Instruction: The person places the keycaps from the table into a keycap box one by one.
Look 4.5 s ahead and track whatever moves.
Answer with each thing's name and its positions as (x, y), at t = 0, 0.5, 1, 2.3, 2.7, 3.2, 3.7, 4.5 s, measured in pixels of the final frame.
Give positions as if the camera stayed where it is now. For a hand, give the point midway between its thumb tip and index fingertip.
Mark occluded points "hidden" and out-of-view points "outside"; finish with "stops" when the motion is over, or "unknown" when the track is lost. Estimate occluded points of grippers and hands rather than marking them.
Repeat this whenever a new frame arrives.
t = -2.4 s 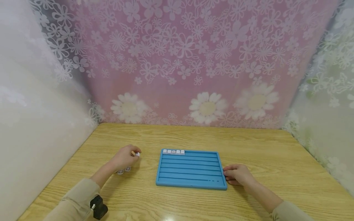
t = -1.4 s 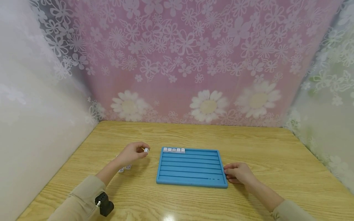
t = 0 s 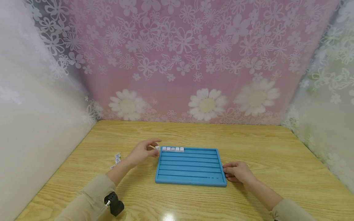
white keycap: (158, 148) (162, 147) (170, 146) (188, 146) (189, 146) (188, 149) stops
left hand: (164, 146) (168, 147) (176, 147) (193, 146) (194, 146) (193, 149) (193, 150) (191, 151)

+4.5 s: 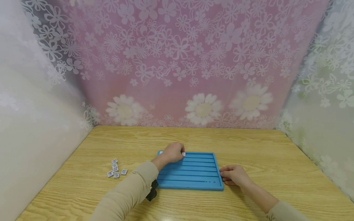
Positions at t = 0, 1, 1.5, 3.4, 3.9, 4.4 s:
white keycap: (124, 172) (124, 172) (124, 172) (124, 172) (124, 169) (130, 163)
left hand: (188, 154) (183, 148) (169, 144) (131, 169) (132, 170) (136, 163)

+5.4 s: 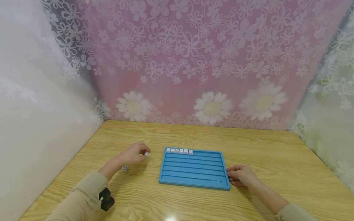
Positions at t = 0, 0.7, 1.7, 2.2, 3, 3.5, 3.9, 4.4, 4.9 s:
white keycap: (146, 154) (150, 154) (153, 153) (158, 152) (172, 150) (183, 147) (191, 147) (197, 147) (198, 151)
left hand: (153, 154) (156, 154) (159, 153) (164, 153) (178, 151) (188, 148) (196, 148) (202, 148) (203, 152)

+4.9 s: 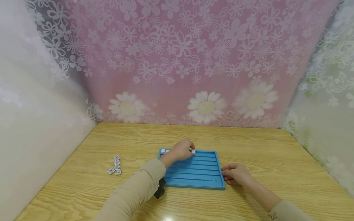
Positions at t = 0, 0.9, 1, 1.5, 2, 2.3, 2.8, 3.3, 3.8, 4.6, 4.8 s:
left hand: (198, 152) (194, 152) (194, 152) (194, 152) (194, 153) (194, 153) (194, 151) (181, 144) (162, 144) (133, 149) (126, 151)

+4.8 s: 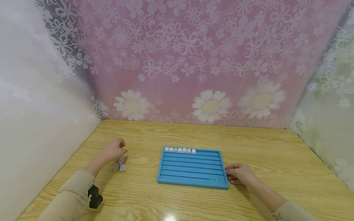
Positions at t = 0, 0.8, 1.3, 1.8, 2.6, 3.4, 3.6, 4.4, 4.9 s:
white keycap: (121, 155) (121, 155) (122, 154) (124, 150) (143, 145) (156, 144) (159, 144) (175, 146) (185, 146)
left hand: (131, 148) (124, 154) (129, 155) (130, 151) (148, 145) (162, 145) (164, 145) (180, 146) (190, 146)

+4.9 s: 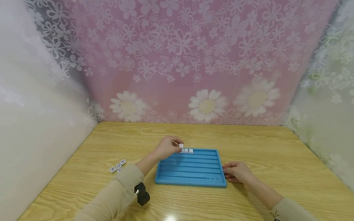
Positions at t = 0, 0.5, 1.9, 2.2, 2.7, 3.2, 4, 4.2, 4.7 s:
white keycap: (181, 145) (189, 147) (197, 152) stops
left hand: (187, 146) (194, 148) (201, 152) (201, 151) (201, 151) (200, 151) (186, 142) (178, 141) (155, 140)

